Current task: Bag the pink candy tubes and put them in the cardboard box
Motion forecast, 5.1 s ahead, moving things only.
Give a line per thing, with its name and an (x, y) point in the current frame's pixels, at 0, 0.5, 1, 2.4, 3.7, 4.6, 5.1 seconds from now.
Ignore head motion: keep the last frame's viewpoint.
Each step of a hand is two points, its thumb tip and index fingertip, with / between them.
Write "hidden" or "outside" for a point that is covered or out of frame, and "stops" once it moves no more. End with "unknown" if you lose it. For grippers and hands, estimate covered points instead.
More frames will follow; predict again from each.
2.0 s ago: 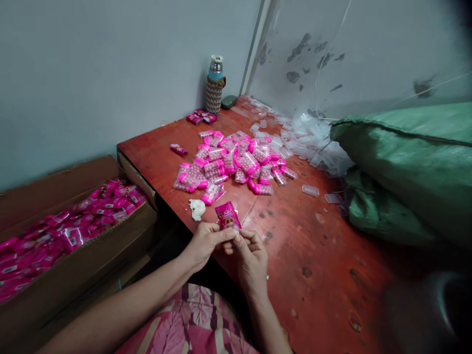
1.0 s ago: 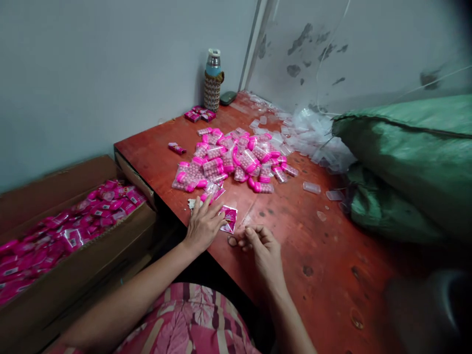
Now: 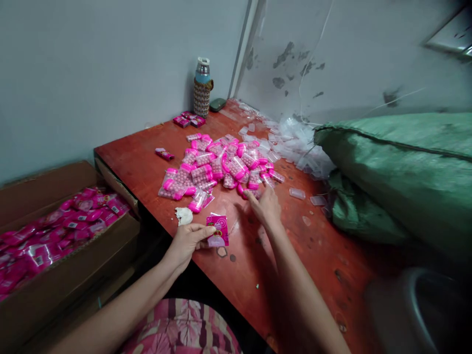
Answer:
pink printed wrapper bag: (217, 230) (212, 227) (210, 221) (212, 227) (224, 237) (214, 231) (210, 225)
clear candy tube with pink cap: (253, 193) (249, 206) (249, 211) (241, 224) hidden (238, 226) (242, 224)
left hand: (216, 228)/(216, 233) (211, 223)/(211, 226) (209, 221)/(207, 226) (215, 224)/(215, 229) (228, 243)/(225, 247) (219, 228)/(217, 235) (207, 220)/(207, 223)
right hand: (247, 190)/(262, 184) (242, 209)/(257, 203) (247, 215)/(252, 211) (240, 229)/(241, 221) (230, 224)/(234, 218) (246, 222)/(245, 219) (243, 231)/(246, 223)

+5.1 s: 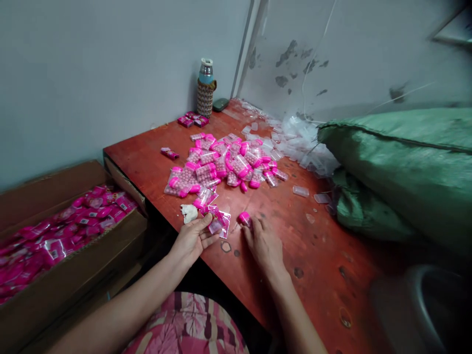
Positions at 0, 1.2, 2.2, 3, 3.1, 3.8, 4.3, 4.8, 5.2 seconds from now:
pink printed wrapper bag: (214, 220) (220, 213) (219, 214) hidden hidden hidden hidden hidden hidden
clear candy tube with pink cap: (245, 220) (226, 231) (223, 234) hidden hidden hidden hidden hidden hidden
pink printed wrapper bag: hidden hidden hidden (221, 224) (221, 224) (226, 224) (216, 223) (224, 227) (233, 227)
clear candy tube with pink cap: hidden hidden hidden hidden hidden hidden hidden (246, 188) (244, 207)
left hand: (211, 216)/(211, 219) (224, 221)/(224, 223) (223, 224)/(223, 234) (220, 230)/(222, 218) (222, 229)/(227, 222) (223, 225)/(225, 221) (219, 222)/(216, 229) (229, 229)/(226, 240) (235, 228)/(233, 233)
right hand: (246, 227)/(249, 219) (225, 239)/(221, 247) (231, 242)/(226, 236) (238, 235)/(234, 238) (238, 235)/(234, 239) (231, 219)/(235, 211) (245, 189)/(248, 189) (244, 191)/(250, 189) (262, 211)/(259, 208)

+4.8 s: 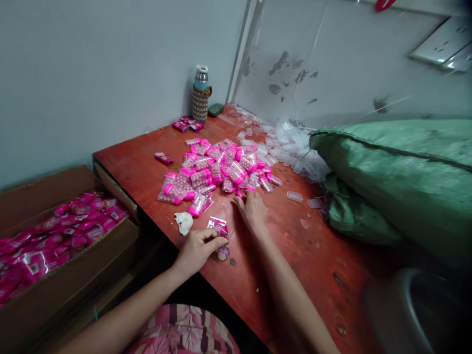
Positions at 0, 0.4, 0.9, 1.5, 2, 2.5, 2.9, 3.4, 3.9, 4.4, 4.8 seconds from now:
pink printed wrapper bag: (221, 236) (229, 236) (254, 254) (254, 257) (256, 265) (256, 274) (253, 274) (256, 269) (243, 244) (236, 234) (228, 226)
clear candy tube with pink cap: (242, 195) (240, 214) (252, 239) (255, 250) (258, 255) (260, 250) (258, 251) (262, 252) (259, 256) (256, 253) (248, 260)
left hand: (225, 239)/(223, 249) (231, 237)/(229, 242) (257, 260)/(256, 265) (252, 263)/(251, 270) (257, 270)/(255, 276) (259, 273)/(252, 279) (260, 272)/(250, 276) (258, 268)/(250, 275) (243, 241)/(239, 251) (235, 230)/(233, 231) (226, 224)/(226, 225)
right hand: (240, 197)/(246, 195) (258, 218)/(255, 215) (272, 236)/(274, 222) (256, 261)/(252, 234) (265, 252)/(259, 232) (269, 259)/(259, 237) (261, 268)/(258, 236) (257, 265)/(263, 237) (261, 247)/(262, 227) (260, 256)/(264, 264) (249, 266)/(250, 269)

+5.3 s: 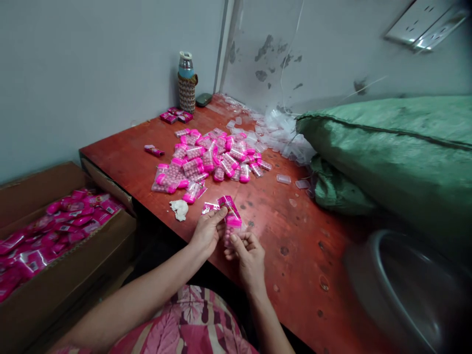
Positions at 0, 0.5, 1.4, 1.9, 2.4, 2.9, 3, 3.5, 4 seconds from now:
pink printed wrapper bag: (228, 208) (233, 208) (234, 206) (235, 208) (236, 210) (237, 213) (236, 212) (234, 214) (233, 219)
left hand: (228, 209)/(227, 213) (237, 216)/(235, 214) (234, 213)/(232, 209) (238, 219)/(238, 224) (239, 222)/(238, 228) (241, 228)/(241, 232) (239, 224)/(239, 230) (239, 225)/(238, 232) (237, 231)/(236, 236)

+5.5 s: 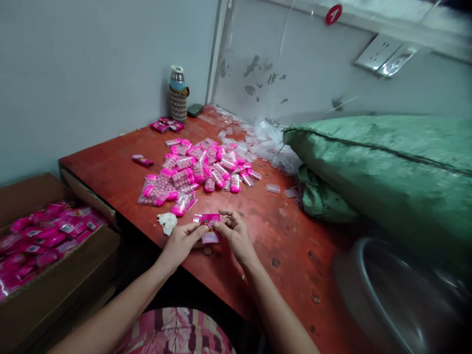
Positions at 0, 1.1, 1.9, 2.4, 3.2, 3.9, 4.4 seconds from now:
pink printed wrapper bag: (209, 227) (200, 221) (197, 218) (201, 216) (202, 222) (196, 227) (193, 228)
clear candy tube with pink cap: (235, 182) (231, 216) (208, 234) (210, 234) (211, 241) (205, 244) (200, 246)
left hand: (206, 228)/(211, 224) (197, 215)/(197, 214) (199, 214)/(199, 216) (211, 223)/(209, 222) (211, 235)/(213, 242) (207, 234)/(206, 243) (203, 236)/(204, 248)
right hand: (216, 224)/(219, 215) (233, 224)/(236, 215) (209, 239)/(209, 239) (209, 240)/(210, 239) (210, 243)/(210, 244) (206, 246)/(207, 249) (206, 253)/(206, 245)

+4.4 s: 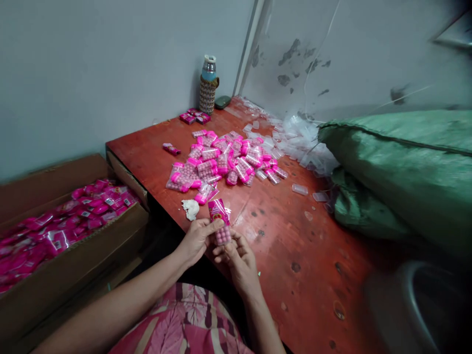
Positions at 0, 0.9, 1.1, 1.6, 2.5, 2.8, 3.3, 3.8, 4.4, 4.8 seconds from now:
pink printed wrapper bag: hidden (221, 217) (221, 217) (222, 215) (185, 204) (198, 202) (212, 203) (217, 209) (174, 192) (118, 190)
clear candy tube with pink cap: (204, 194) (204, 194) (204, 194) (204, 194) (208, 192) (209, 221) (216, 223) (218, 223) (183, 200) (118, 190)
left hand: (225, 224)/(225, 235) (211, 220)/(212, 206) (220, 220)/(223, 213) (219, 224)/(221, 211) (181, 203)/(183, 205) (195, 201)/(194, 202) (212, 212)/(212, 211) (218, 218)/(216, 228) (170, 207)/(183, 208) (217, 221)/(218, 209)
right hand: (227, 241)/(226, 234) (235, 233)/(232, 238) (236, 234)/(234, 240) (230, 216)/(233, 209) (210, 202)/(207, 202) (207, 230)/(205, 230) (212, 230)/(209, 231) (216, 227)/(213, 229) (219, 225)/(221, 224) (236, 226)/(233, 231)

